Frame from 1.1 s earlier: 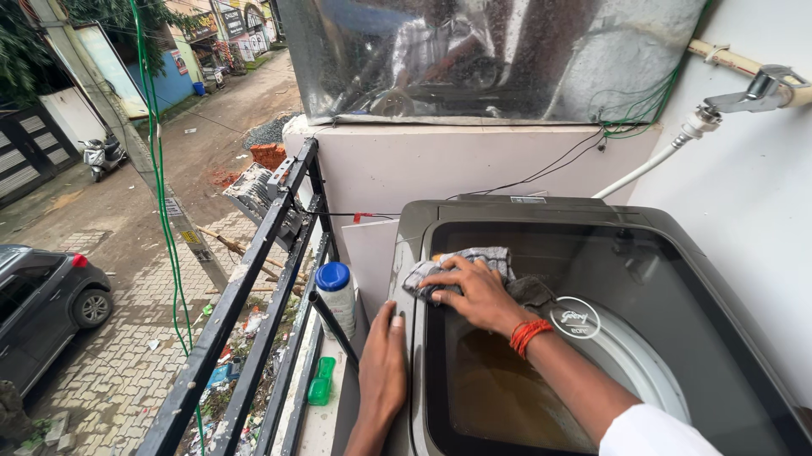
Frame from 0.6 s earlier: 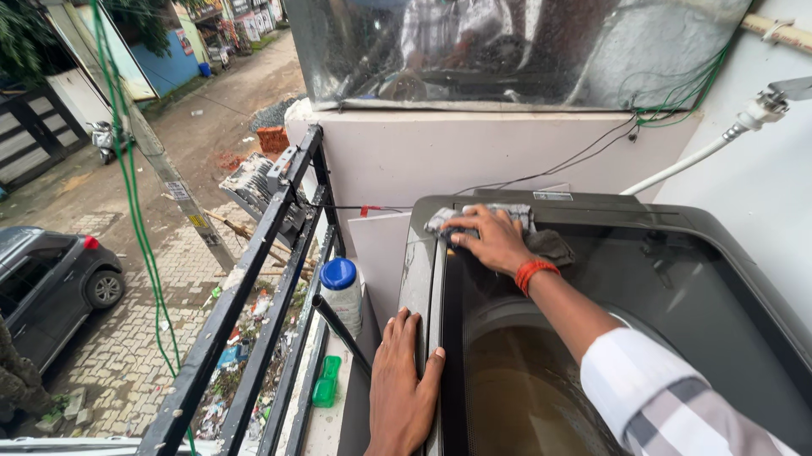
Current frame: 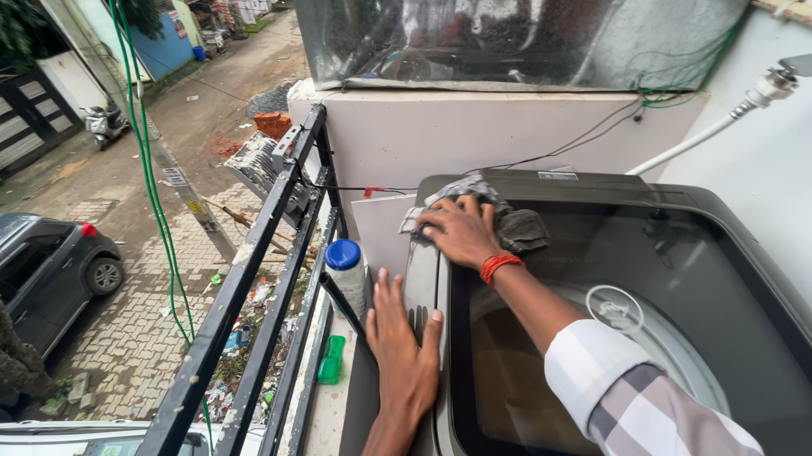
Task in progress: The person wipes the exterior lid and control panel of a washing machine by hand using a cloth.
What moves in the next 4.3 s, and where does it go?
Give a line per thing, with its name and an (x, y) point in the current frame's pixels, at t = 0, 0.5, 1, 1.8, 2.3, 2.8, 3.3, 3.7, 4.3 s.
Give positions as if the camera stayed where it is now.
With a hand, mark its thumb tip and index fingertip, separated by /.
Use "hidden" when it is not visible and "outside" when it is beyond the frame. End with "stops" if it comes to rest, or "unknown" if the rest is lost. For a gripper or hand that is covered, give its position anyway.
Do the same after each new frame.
grey checkered cloth: (475, 212) (466, 297) (498, 434) outside outside outside outside outside outside
left hand: (436, 313)/(394, 277) (388, 345)/(380, 303) (412, 366)/(411, 331) outside/(432, 400) outside/(434, 403) outside/(429, 399) outside/(438, 402) outside/(480, 421) outside/(472, 412)
right hand: (426, 234)/(420, 226) (411, 360)/(404, 348) outside outside outside outside outside outside outside

